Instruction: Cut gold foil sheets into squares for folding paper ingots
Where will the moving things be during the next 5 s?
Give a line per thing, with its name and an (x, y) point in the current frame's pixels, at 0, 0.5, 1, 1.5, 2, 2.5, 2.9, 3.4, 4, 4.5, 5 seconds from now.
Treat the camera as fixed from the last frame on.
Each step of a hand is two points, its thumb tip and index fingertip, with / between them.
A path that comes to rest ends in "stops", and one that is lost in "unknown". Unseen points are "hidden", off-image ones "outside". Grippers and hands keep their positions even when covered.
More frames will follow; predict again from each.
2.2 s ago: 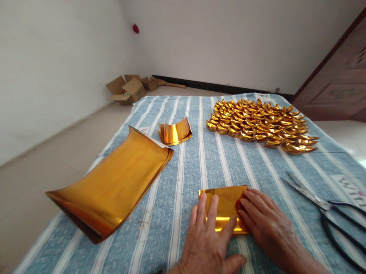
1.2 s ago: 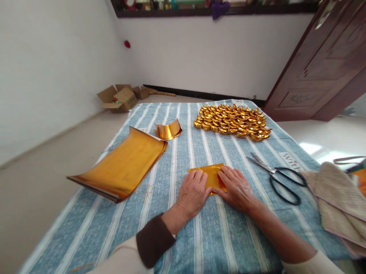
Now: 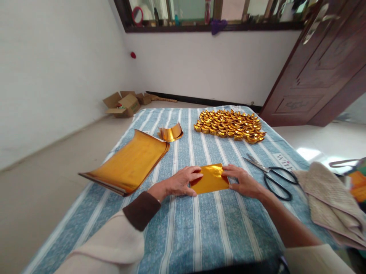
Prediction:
black-handled scissors: (265, 171) (265, 171) (265, 170) (266, 171) (261, 177) (251, 178) (251, 178) (248, 179) (243, 173) (242, 173) (241, 175)
gold foil sheet: (210, 178) (207, 177) (209, 177) (208, 176) (208, 176) (209, 176) (209, 175) (210, 172) stops
left hand: (197, 199)/(204, 177) (195, 198)/(204, 178) (193, 197)/(203, 176) (192, 196)/(203, 177) (196, 192)/(203, 179) (196, 192)/(203, 181) (196, 191)/(203, 181) (197, 189)/(204, 177) (209, 178)/(210, 173) (217, 176)/(217, 167) (218, 176)/(218, 167)
right hand: (232, 186)/(221, 177) (210, 189)/(206, 178) (259, 175)/(261, 172) (266, 179)/(269, 182) (262, 183)/(268, 187) (255, 183)/(260, 187) (256, 184)/(261, 188) (253, 184)/(257, 188) (248, 177)/(250, 181) (244, 175)/(248, 183) (244, 178)/(248, 186)

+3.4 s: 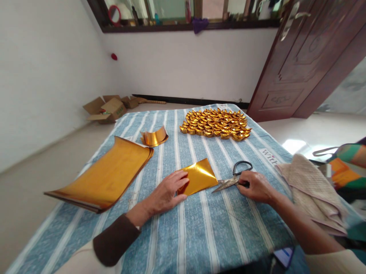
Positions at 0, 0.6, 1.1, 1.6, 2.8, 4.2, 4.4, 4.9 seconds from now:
black-handled scissors: (236, 180) (230, 174) (229, 174) (227, 176) (229, 178) (222, 182) (225, 184) (220, 185)
left hand: (184, 196)/(191, 183) (196, 183)/(197, 178) (205, 179)/(205, 170) stops
right hand: (241, 184)/(245, 188) (235, 177)/(237, 182) (231, 176)/(236, 183) (231, 179)/(236, 186) (232, 181)/(238, 189) (227, 183)/(233, 192) (230, 186)/(237, 195) (224, 186)/(231, 195)

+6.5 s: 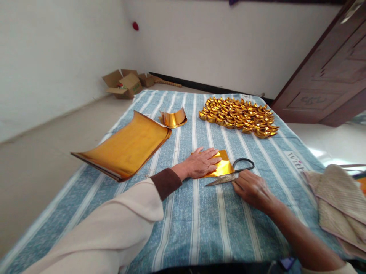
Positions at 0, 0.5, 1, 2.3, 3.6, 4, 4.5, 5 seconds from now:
black-handled scissors: (233, 177) (230, 178) (224, 178) (280, 162) stops
gold foil sheet: (214, 164) (214, 164) (213, 164) (210, 160) (197, 162) (189, 162) (190, 165) hidden
white-backed gold foil square: hidden hidden hidden (223, 171) (208, 174) (209, 181) (210, 180) (196, 174)
left hand: (217, 167)/(222, 160) (218, 168)/(222, 161) (218, 167)/(222, 161) (214, 167)/(218, 161) (179, 157)/(183, 148) (175, 154)/(176, 146) (175, 154)/(176, 148) unknown
right hand: (235, 179)/(239, 190) (232, 181)/(236, 192) (227, 182)/(232, 193) (274, 161)/(278, 166) (217, 183)/(214, 168) (225, 192)/(217, 191) (218, 194)/(214, 196) (197, 159)/(200, 166)

